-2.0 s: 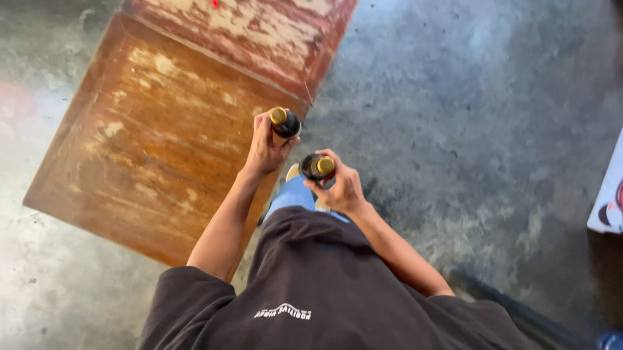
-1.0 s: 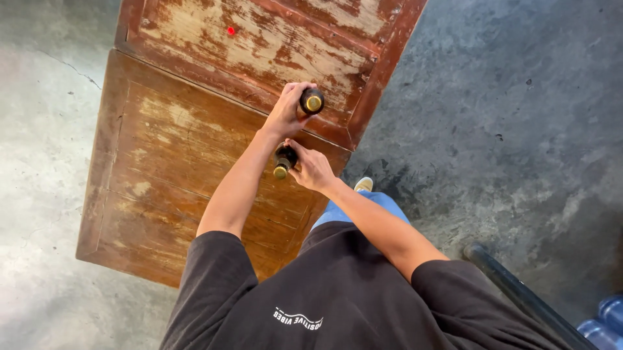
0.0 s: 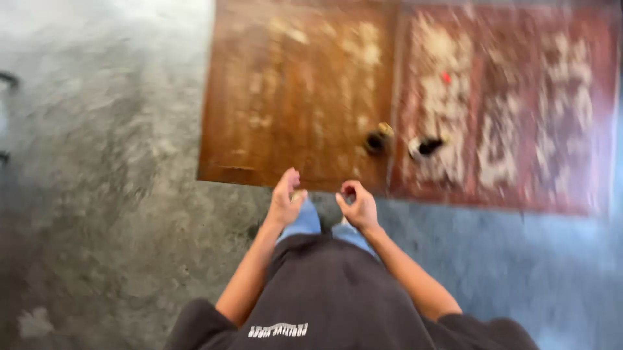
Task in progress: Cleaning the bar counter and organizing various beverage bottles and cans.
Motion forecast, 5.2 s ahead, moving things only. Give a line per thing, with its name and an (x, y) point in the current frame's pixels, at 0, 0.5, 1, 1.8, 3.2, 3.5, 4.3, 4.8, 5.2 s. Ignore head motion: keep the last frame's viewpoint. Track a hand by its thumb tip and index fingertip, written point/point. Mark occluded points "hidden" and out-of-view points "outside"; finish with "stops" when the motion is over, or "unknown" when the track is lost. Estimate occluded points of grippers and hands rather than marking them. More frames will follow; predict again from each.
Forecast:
left hand: (304, 194)/(292, 171) (187, 265)/(164, 258) outside outside outside outside outside outside outside
right hand: (336, 198)/(342, 190) (204, 239)/(199, 229) (65, 322)/(58, 316) outside outside outside outside outside outside

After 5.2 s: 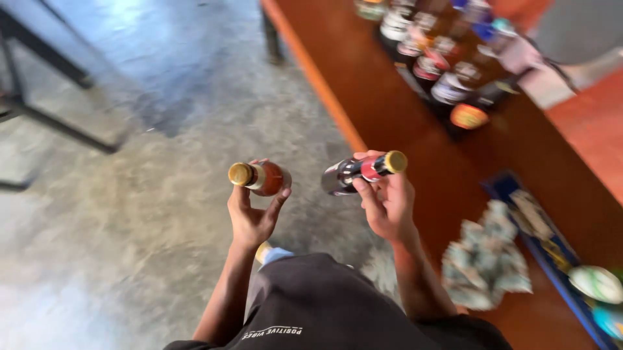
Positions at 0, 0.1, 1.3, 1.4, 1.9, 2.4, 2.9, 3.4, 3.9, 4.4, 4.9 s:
amber bottle with cream label: (261, 178) (198, 178) outside outside outside outside outside outside outside outside hidden
dark bottle with red neck label: (360, 172) (282, 160) outside outside outside outside outside outside hidden hidden hidden
left hand: (293, 192)/(258, 163) (230, 187)/(191, 164) outside outside outside outside outside outside outside outside (89, 65)/(114, 65)
right hand: (355, 181)/(367, 157) (279, 165)/(288, 141) outside outside outside outside outside outside outside outside (14, 74)/(12, 79)

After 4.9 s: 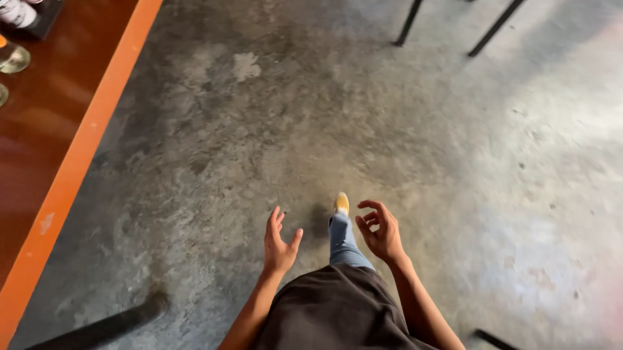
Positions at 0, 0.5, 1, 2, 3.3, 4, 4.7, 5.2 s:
green bottle with white label: hidden hidden hidden outside outside outside (438, 65) (498, 164)
silver and teal can: hidden hidden hidden outside outside outside (396, 57) (464, 189)
left hand: (302, 230)/(278, 208) (300, 73)/(273, 52) outside outside outside outside (421, 61)/(446, 75) (473, 165)/(509, 176)
right hand: (361, 217)/(363, 205) (357, 64)/(357, 52) (302, 2)/outside outside outside outside (402, 51)/(393, 75) (463, 177)/(468, 210)

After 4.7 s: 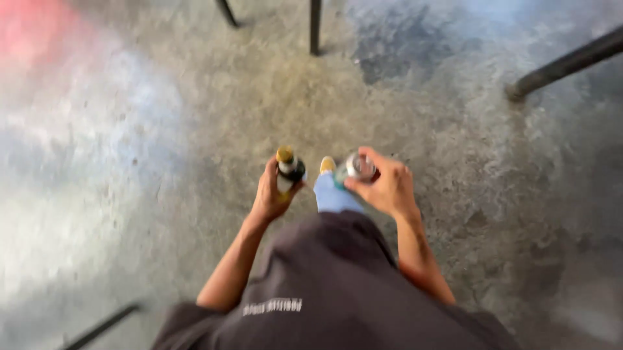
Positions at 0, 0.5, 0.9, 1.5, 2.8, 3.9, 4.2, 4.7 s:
green bottle with white label: (289, 169) (273, 10) outside outside outside hidden hidden hidden
silver and teal can: (355, 170) outside outside outside outside hidden hidden hidden
left hand: (306, 182)/(283, 152) (297, 19)/outside outside outside outside (383, 125)/(408, 134) (446, 202)/(461, 217) outside
right hand: (343, 182)/(359, 150) outside outside outside outside (344, 174)/(347, 194) (398, 255)/(399, 276) outside

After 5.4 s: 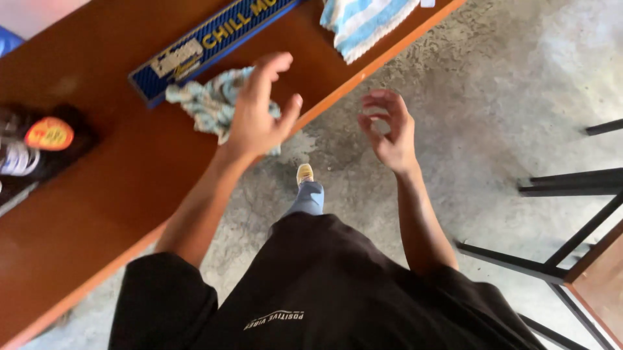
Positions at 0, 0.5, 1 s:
left hand: (299, 93)/(288, 58) outside outside
right hand: (361, 119)/(371, 96) outside outside

